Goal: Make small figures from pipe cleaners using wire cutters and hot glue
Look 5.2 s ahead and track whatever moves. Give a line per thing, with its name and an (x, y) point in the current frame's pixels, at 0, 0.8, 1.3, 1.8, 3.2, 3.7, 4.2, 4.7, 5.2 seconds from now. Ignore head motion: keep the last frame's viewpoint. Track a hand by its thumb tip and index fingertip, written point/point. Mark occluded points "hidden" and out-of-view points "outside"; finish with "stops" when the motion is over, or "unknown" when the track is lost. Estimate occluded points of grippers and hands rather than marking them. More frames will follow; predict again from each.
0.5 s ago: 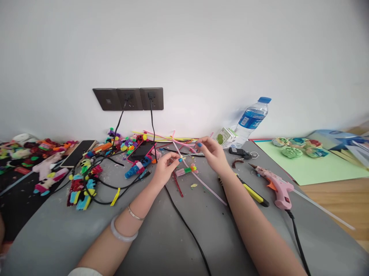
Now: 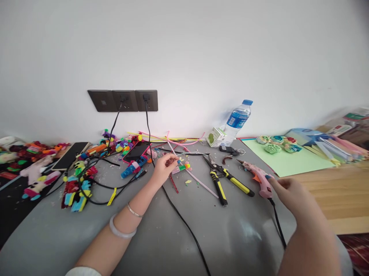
pink hot glue gun: (261, 177) (238, 161) (215, 167) (213, 168) (241, 159) (273, 177) (266, 179) stops
yellow and black wire cutters: (220, 173) (220, 173) (220, 173) (220, 173) (220, 173) (220, 173) (220, 173) (219, 174) (234, 176)

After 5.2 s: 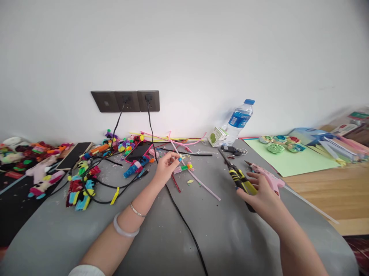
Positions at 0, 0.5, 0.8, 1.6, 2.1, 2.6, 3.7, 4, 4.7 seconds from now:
yellow and black wire cutters: (237, 176) (248, 170) (230, 162) (203, 163) (201, 166) (201, 169) (199, 172) (199, 173) (201, 169)
small pale yellow pipe cleaner piece: (180, 156) (181, 157) (179, 155) (177, 156) (181, 162) (182, 165) (181, 167) (181, 167) (181, 162)
left hand: (182, 159)/(179, 160) (183, 160)/(181, 161) (182, 158)/(179, 159) (179, 159)/(176, 161) (180, 163)/(180, 163) (183, 167)/(181, 170) (182, 172)/(184, 171) (182, 172)/(181, 171) (180, 162)/(178, 165)
right hand: (236, 185)/(244, 175) (241, 181)/(246, 166) (227, 177)/(230, 156) (207, 173)/(203, 161) (206, 175)/(201, 163) (206, 178)/(199, 165) (205, 181)/(199, 170) (205, 182)/(199, 172) (206, 178)/(200, 169)

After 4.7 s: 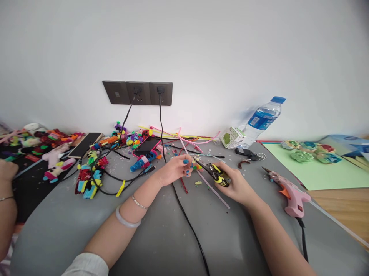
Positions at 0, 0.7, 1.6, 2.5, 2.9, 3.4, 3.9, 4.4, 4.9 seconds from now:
yellow and black wire cutters: (216, 172) (219, 161) (208, 152) (203, 156) (202, 157) (202, 156) (204, 155) stops
small pale yellow pipe cleaner piece: (191, 162) (180, 150) (182, 152) hidden hidden hidden hidden hidden hidden
left hand: (190, 162)/(187, 165) (182, 150)/(182, 158) (183, 153)/(182, 161) (182, 155)/(181, 162) (187, 158)/(189, 165) (189, 165)/(197, 155) (192, 170)/(199, 152) (193, 170)/(201, 155) (190, 162)/(194, 163)
right hand: (217, 181)/(210, 170) (218, 170)/(219, 167) (209, 159)/(209, 155) (207, 163)/(205, 159) (206, 163)/(203, 159) (203, 162)/(203, 159) (207, 162)/(205, 158) stops

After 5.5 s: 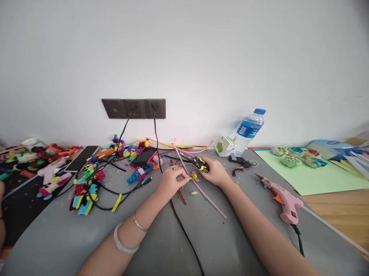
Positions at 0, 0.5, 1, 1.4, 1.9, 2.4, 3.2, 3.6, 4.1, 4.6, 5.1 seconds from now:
left hand: (188, 177)/(185, 181) (183, 169)/(180, 179) (188, 174)/(188, 177) (188, 175)/(189, 177) (188, 174)/(187, 180) (192, 181)/(185, 190) (180, 162)/(179, 165) (179, 162)/(178, 164) stops

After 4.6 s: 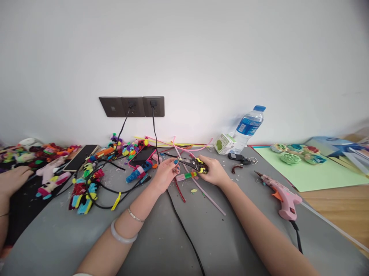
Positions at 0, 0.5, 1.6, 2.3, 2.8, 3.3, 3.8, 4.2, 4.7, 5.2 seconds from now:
pink hot glue gun: (284, 196) (284, 196) (284, 196) (284, 196) (284, 196) (284, 196) (288, 198) (319, 180) (219, 171) (216, 172)
yellow and black wire cutters: (198, 165) (198, 165) (210, 160) (209, 160) (209, 161) (205, 159) stops
small pale yellow pipe cleaner piece: (178, 161) (178, 161) (186, 182) stops
pink and green pipe cleaner figure with yellow head: (186, 176) (186, 176) (186, 176) (188, 176) (186, 167) (178, 155) (181, 156) (179, 157) (180, 157) (182, 158)
left hand: (178, 162)/(177, 161) (178, 161)/(176, 161) (187, 179)/(187, 180) (181, 175)/(183, 172) (178, 170)/(178, 168) (182, 163)/(179, 162) (183, 164)/(183, 160) (183, 164)/(181, 162) (183, 165)/(179, 164) (185, 167)/(182, 165)
right hand: (200, 171)/(201, 168) (200, 171)/(198, 165) (210, 166)/(210, 157) (205, 165)/(214, 159) (203, 165)/(213, 161) (262, 180)/(266, 190) (278, 204)/(284, 216) (286, 187)/(295, 187) (219, 176)/(209, 183) (216, 179)/(208, 188)

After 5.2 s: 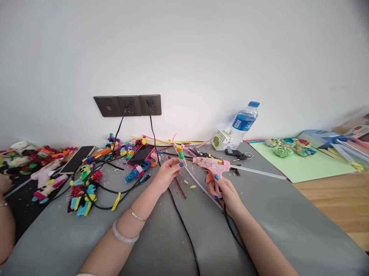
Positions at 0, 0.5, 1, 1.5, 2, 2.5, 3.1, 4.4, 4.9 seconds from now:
pink hot glue gun: (214, 167) (214, 168) (213, 168) (222, 167) (217, 168) (212, 171) (212, 170) (278, 169) hidden
left hand: (183, 164)/(180, 162) (183, 163)/(180, 162) (183, 162)/(180, 161) (182, 160)/(178, 160) (179, 166)/(180, 162) (178, 164)/(181, 161) (179, 164)/(181, 161) (178, 157)/(174, 158) (176, 157)/(172, 159)
right hand: (214, 174)/(207, 183) (213, 174)/(207, 184) (212, 175)/(206, 185) (219, 173)/(208, 177) (214, 176)/(207, 182) (208, 178)/(206, 187) (208, 178)/(210, 190) (265, 170)/(258, 174) unknown

